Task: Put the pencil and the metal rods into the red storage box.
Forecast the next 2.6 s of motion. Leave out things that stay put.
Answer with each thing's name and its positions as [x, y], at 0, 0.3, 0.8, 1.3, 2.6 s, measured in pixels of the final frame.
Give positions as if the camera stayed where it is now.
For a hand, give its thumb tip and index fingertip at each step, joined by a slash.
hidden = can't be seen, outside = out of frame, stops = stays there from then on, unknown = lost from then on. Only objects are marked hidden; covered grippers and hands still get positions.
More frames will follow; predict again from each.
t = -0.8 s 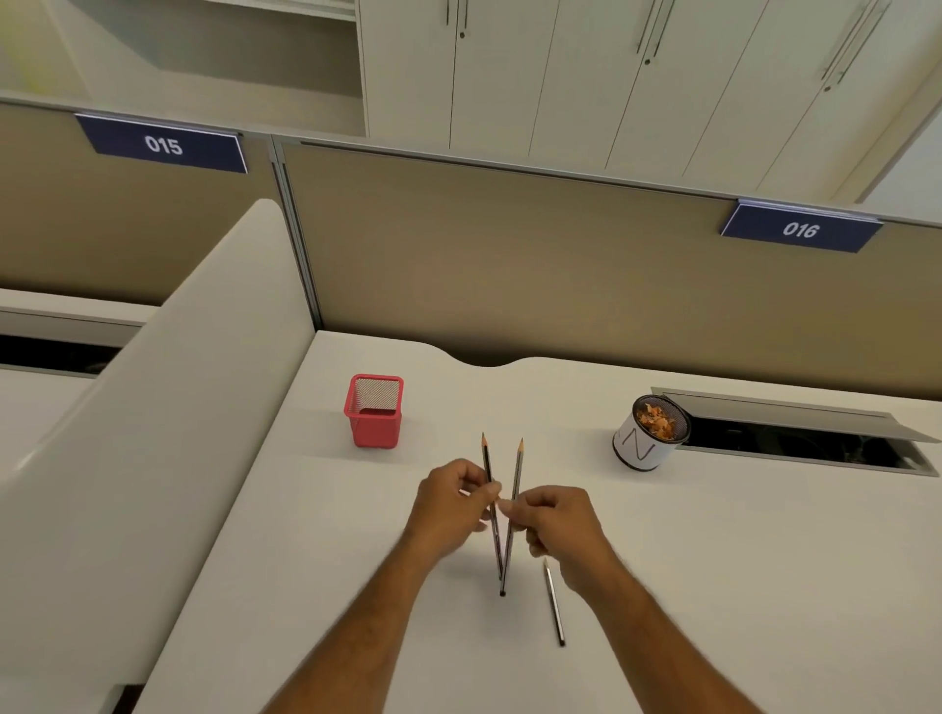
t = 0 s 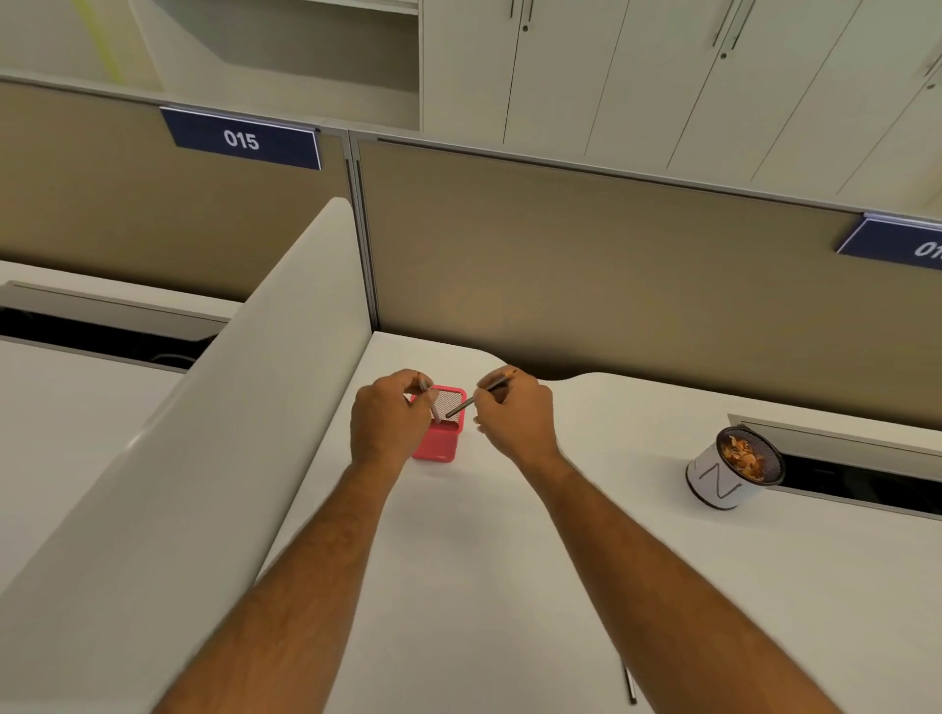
dark striped pencil: [431, 402] [426, 418] stops
dark striped pencil: [480, 393] [467, 415] [444, 427] stops
thin metal rod: [627, 677] [627, 677] [627, 677] [628, 661] [449, 400]
left hand: [435, 390]/[425, 383] [436, 416]/[426, 401] [433, 444]/[409, 393] [456, 547]/[417, 502] [486, 594]/[448, 537]
right hand: [481, 392]/[480, 388] [457, 413]/[458, 405] [480, 438]/[488, 422] [604, 611]/[632, 613] [466, 385]/[462, 391]

